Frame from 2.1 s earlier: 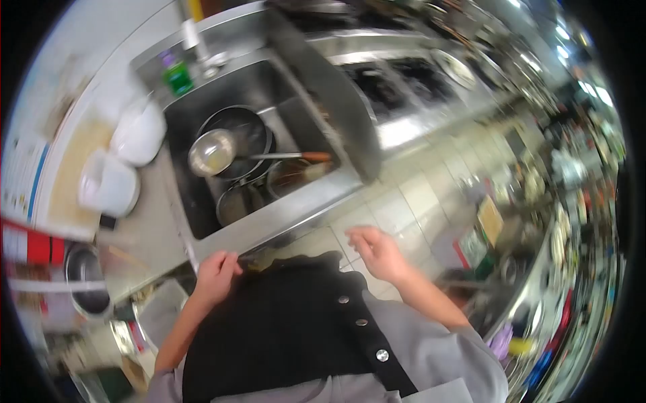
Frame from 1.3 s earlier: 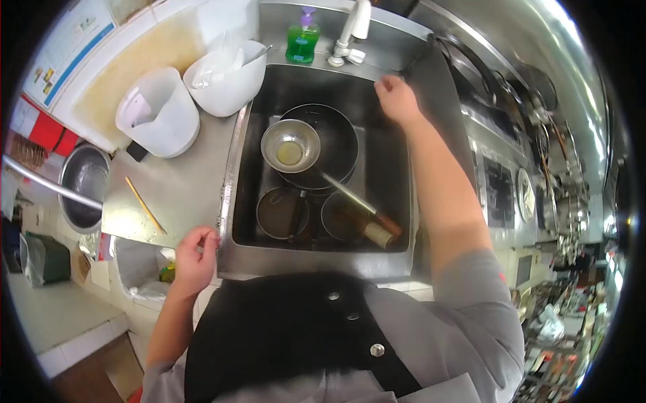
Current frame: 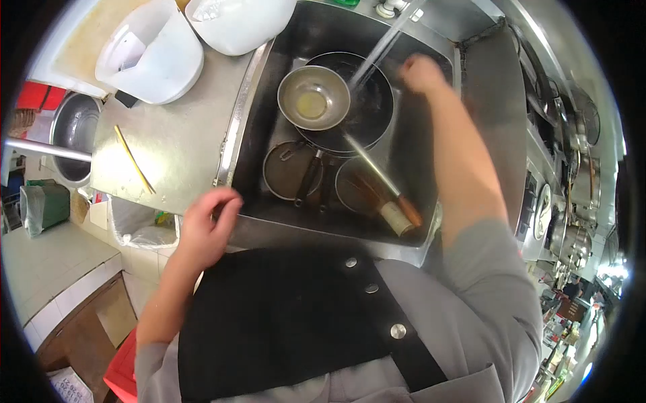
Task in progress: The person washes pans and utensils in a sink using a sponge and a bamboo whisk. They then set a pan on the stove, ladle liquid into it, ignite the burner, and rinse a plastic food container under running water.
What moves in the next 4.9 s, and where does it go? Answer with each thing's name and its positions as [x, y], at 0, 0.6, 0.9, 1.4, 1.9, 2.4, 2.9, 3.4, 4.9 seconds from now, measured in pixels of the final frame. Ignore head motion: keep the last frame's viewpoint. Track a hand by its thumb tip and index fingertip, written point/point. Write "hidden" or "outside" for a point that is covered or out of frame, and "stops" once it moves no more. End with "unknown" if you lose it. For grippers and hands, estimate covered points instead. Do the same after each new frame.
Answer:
long steel ladle with wooden handle: [365, 158] [359, 167] [406, 168] [411, 158] [406, 124] [407, 135] [407, 169] [421, 167] [426, 177]
black frying pan: [348, 106] [352, 105] [340, 116] [315, 111] [322, 112] stops
small steel bowl: [314, 98] [314, 98] [326, 87] [337, 114] [344, 118] stops
left hand: [233, 201]/[233, 199] [328, 171]/[323, 176] [316, 166]/[309, 170] [287, 168]/[282, 171] [398, 64]/[387, 40] [392, 63]/[380, 57] [381, 76]/[370, 86] [430, 84]/[413, 72] [390, 86]/[384, 81]
right hand: [398, 70]/[406, 71] [356, 182]/[359, 188] [401, 187]/[403, 178] [404, 183]/[402, 170] [404, 172]/[411, 148] [418, 194]/[419, 164] [405, 213]/[404, 184] [417, 222]/[426, 192] [423, 220]/[417, 196]

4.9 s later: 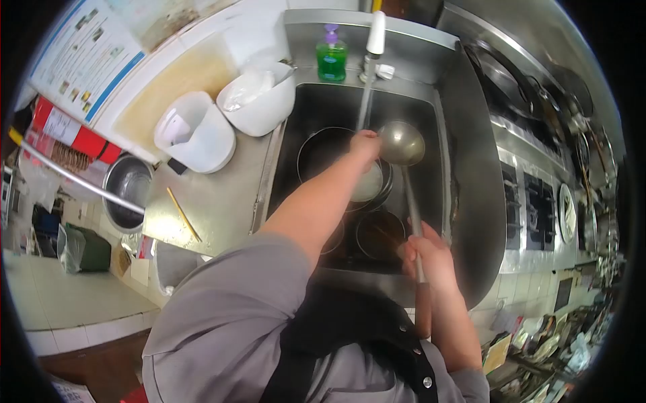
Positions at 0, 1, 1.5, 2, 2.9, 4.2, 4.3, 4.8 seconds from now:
long steel ladle with wooden handle: [412, 204] hidden hidden [306, 216] [296, 234] [295, 232] [296, 229] [291, 230]
blue and green sponge: hidden hidden hidden [312, 138] [323, 186] [330, 201] [330, 197] [331, 177]
left hand: [383, 140]/[378, 137] [308, 231]/[312, 237] [286, 223]/[290, 229] [297, 238]/[298, 243] [273, 265]/[270, 261] [265, 272]/[266, 271] [264, 271]/[266, 269] [258, 272]/[257, 269]
right hand: [414, 238]/[409, 222] [164, 170]/[166, 165] [186, 148]/[189, 141] [300, 136]/[301, 108] [334, 187]/[315, 173] [336, 208]/[335, 199] [344, 195]/[341, 188] [339, 187]/[330, 182]

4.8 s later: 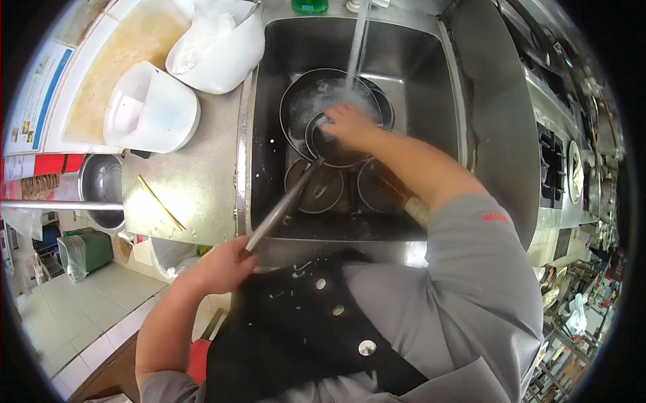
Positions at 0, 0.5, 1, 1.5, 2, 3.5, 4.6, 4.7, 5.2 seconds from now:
long steel ladle with wooden handle: [287, 199] [279, 212] [278, 215] [281, 212] [340, 186] [345, 183] stops
black frying pan: [323, 109] [323, 109] [323, 109] [323, 109] [323, 109] [326, 116] [323, 131] stops
small steel bowl: [336, 138] [336, 138] [336, 138] [336, 138] [336, 138] [362, 112] [343, 109] [344, 108] [352, 110]
blue and green sponge: [325, 122] [326, 137] [334, 122] [296, 152] [361, 177] hidden [303, 149] [317, 146] [309, 123]
left hand: [257, 258]/[256, 253] [255, 267]/[253, 263] [249, 278]/[249, 275] [245, 293]/[243, 293] [313, 241]/[302, 243] [309, 176]/[305, 179] [306, 210]/[303, 205] stops
right hand: [336, 133]/[324, 128] [337, 146]/[332, 138] [340, 130]/[339, 119] [337, 115]/[306, 130] [369, 154]/[365, 158] [320, 150]/[320, 144] [316, 159]/[301, 145] [328, 156]/[313, 144] [311, 139]/[307, 126]

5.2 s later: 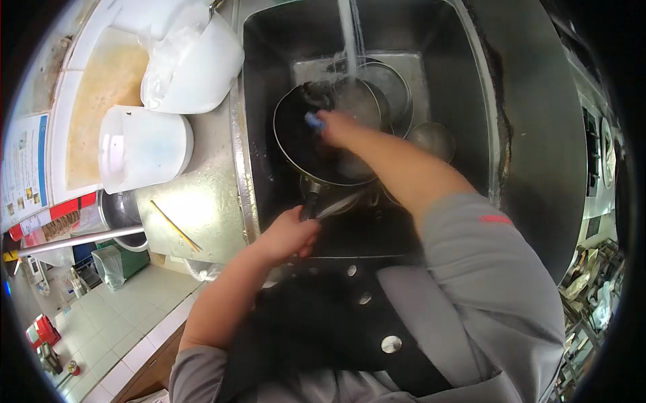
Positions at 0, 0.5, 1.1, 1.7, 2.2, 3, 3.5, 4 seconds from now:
black frying pan: [327, 134] [329, 134] [306, 131] [317, 134] [314, 139] [309, 139] stops
blue and green sponge: [315, 121] [344, 105] [393, 82] [155, 18] [172, 65] outside stops
white cut-open plastic jug: [145, 148] [145, 148] [145, 148] [145, 148] [145, 148] [156, 100] [167, 60] [179, 70]
left hand: [319, 228]/[314, 222] [313, 229]/[309, 226] [263, 272]/[248, 256] [308, 239]/[303, 239] [309, 227]/[306, 209] [308, 225]/[308, 203] [309, 223]/[311, 210] [308, 219]/[306, 217]
right hand: [320, 138]/[315, 123] [354, 118]/[349, 103] [396, 101]/[406, 80] [138, 51]/outside [183, 74]/[183, 46] [149, 140]/[151, 123] [141, 72]/[127, 53] [189, 23]/[206, 15]

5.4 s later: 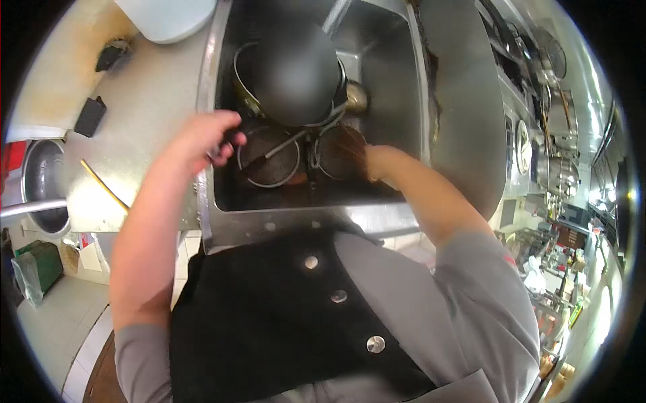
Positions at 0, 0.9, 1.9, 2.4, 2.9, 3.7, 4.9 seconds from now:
bamboo whisk brush: [356, 153] [297, 101] [309, 113] [286, 105] [293, 124] [314, 116] [284, 106]
left hand: [238, 116]/[236, 123] [278, 154]/[274, 171] [277, 153]/[272, 168] [277, 154]/[273, 169] [276, 153]/[272, 168] [276, 154]/[274, 167] [273, 150]/[271, 173]
right hand: [372, 179]/[375, 166] [318, 124]/[310, 97] [349, 126]/[315, 104] [316, 129]/[292, 96] [329, 145]/[300, 110] [345, 128]/[307, 104] [303, 133]/[289, 96]

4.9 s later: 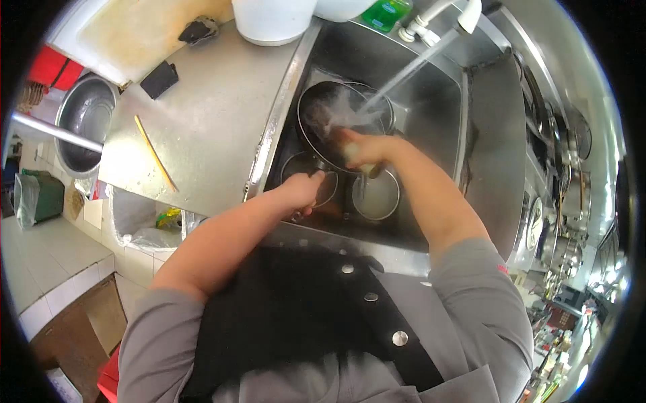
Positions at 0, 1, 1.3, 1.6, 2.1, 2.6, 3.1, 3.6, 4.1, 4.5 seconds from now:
bamboo whisk brush: [339, 139] outside outside outside outside outside outside outside hidden hidden
dark scouring pad: hidden hidden hidden hidden hidden hidden [317, 2] [341, 142] [330, 149] [302, 145]
right hand: [351, 168]/[346, 132] outside outside outside outside outside outside [351, 146]/[350, 136] [330, 155]/[329, 148] [303, 135]/[305, 133]

